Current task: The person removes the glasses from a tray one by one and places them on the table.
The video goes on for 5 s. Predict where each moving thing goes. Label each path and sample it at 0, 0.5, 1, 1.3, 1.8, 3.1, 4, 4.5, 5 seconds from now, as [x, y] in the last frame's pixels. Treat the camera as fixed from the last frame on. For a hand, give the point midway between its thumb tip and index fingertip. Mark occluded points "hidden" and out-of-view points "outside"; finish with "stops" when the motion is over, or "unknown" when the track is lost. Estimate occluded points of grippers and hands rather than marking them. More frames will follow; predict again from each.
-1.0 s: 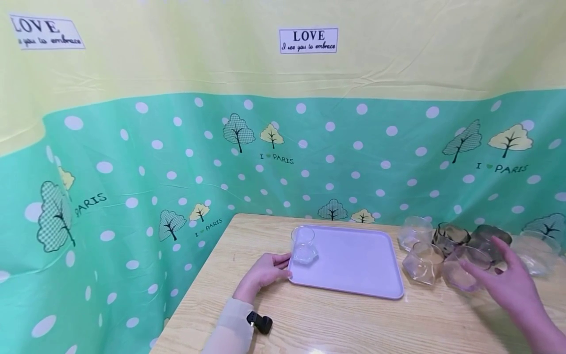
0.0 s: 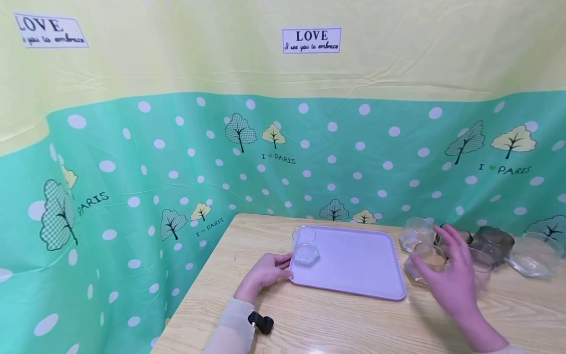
right hand: [424, 243] [374, 252] [336, 260] [318, 253] [308, 239] [302, 239] [304, 240] [312, 243] unknown

